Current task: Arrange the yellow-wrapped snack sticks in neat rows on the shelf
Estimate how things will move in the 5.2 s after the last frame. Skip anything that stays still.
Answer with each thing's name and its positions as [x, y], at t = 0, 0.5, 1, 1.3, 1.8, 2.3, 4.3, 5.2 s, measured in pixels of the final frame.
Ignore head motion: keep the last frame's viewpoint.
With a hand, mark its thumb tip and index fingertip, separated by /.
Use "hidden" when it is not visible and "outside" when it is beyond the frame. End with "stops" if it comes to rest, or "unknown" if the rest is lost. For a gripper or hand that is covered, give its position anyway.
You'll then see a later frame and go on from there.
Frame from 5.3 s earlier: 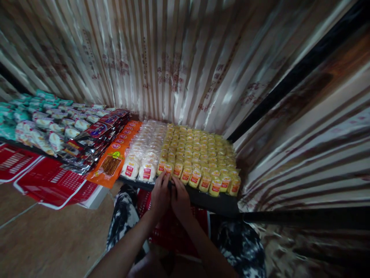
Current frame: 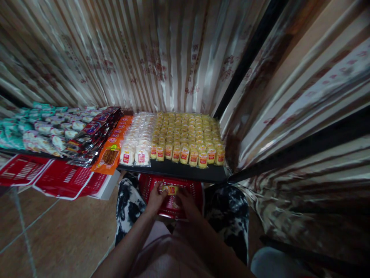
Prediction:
yellow-wrapped snack stick: [171, 190] [169, 188] [171, 166] [169, 158] [168, 155] hidden [168, 156] [168, 156]
yellow-wrapped snack stick: hidden hidden hidden hidden hidden hidden [173, 189] [183, 173]
left hand: [168, 190]/[164, 181] [165, 186]/[167, 178] [167, 168]/[163, 159] [165, 167]/[165, 160] [166, 166]/[168, 159] [170, 163]/[167, 151] [171, 186]/[171, 186] [179, 175]/[182, 165]
right hand: [175, 191]/[175, 191] [174, 194]/[173, 184] [171, 171]/[173, 165] [170, 162]/[173, 161] [172, 162]/[170, 161] [177, 162]/[178, 152] [176, 194]/[175, 190] [185, 181]/[186, 174]

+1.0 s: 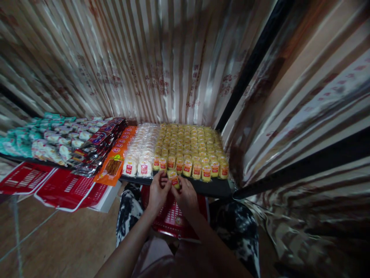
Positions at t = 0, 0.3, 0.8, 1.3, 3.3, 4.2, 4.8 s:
yellow-wrapped snack stick: [173, 179] [171, 170] [170, 167] hidden [170, 168] stops
yellow-wrapped snack stick: hidden hidden hidden hidden [175, 203] [186, 187] [224, 177]
left hand: [169, 181]/[165, 172] [167, 180]/[167, 172] [168, 178]/[170, 171] [172, 175]/[169, 163] [173, 200]/[173, 199] [181, 188]/[185, 178] [220, 179]/[226, 173]
right hand: [173, 184]/[175, 178] [172, 174]/[175, 173] [174, 175]/[172, 173] [180, 175]/[180, 165] [178, 209]/[177, 205] [187, 195]/[188, 188] [214, 191]/[226, 181]

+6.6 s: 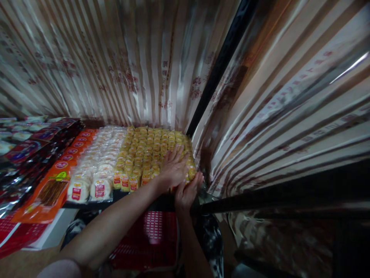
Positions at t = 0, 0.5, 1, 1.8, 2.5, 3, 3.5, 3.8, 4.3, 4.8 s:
left hand: [188, 166]/[188, 155] [193, 169]/[190, 159] [194, 164]/[192, 155] [196, 160]/[192, 150] [198, 151]/[191, 144] [190, 147]/[185, 140] [181, 142]/[176, 135] [180, 145]/[174, 137] [179, 149]/[176, 142] [182, 155]/[179, 148]

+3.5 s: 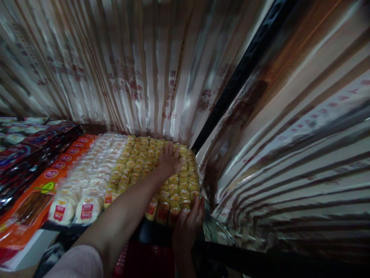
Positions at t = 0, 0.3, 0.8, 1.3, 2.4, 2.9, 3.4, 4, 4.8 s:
left hand: [185, 159]/[179, 149] [183, 161]/[177, 151] [182, 167]/[179, 157] [185, 175]/[183, 165] [186, 191]/[183, 177] [165, 171]/[163, 161] [167, 162]/[164, 152] [169, 158]/[165, 149] [168, 154]/[166, 147]
right hand: [187, 211]/[198, 197] [187, 211]/[197, 197] [186, 212]/[197, 199] [185, 213]/[197, 200] [185, 213]/[199, 200] [179, 211]/[199, 200] [181, 211]/[197, 200] [181, 211]/[197, 199] [183, 213]/[182, 205]

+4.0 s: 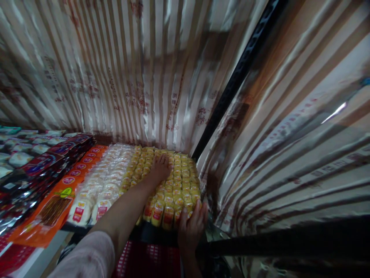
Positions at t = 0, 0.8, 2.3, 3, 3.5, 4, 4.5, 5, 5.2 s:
left hand: [172, 165]/[169, 157] [171, 161]/[169, 156] [140, 233]/[149, 224] [148, 240]/[158, 228] [149, 235]/[160, 224] [151, 237]/[161, 223] stops
right hand: [185, 210]/[198, 200] [186, 213]/[185, 205] [144, 227]/[140, 213] [147, 180]/[151, 166] [138, 174]/[142, 164] [136, 176]/[142, 165] [141, 168]/[149, 158] [142, 159]/[149, 151] [142, 154]/[148, 147]

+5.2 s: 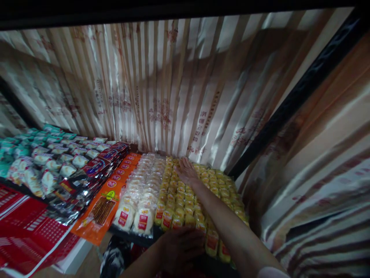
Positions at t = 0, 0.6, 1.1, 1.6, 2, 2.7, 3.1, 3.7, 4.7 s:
left hand: [194, 267]/[203, 250] [194, 267]/[203, 250] [194, 267]/[203, 250] [194, 265]/[203, 250] [192, 262]/[203, 250] [192, 264]/[202, 249] [192, 266]/[203, 249] [191, 265]/[201, 249] [177, 262]/[188, 248]
right hand: [175, 167]/[180, 161] [175, 167]/[179, 162] [176, 168]/[178, 163] [178, 167]/[181, 162] [165, 163]/[168, 156] [167, 164]/[168, 163] [167, 164]/[168, 160] [166, 176]/[166, 170] [159, 195]/[162, 184]

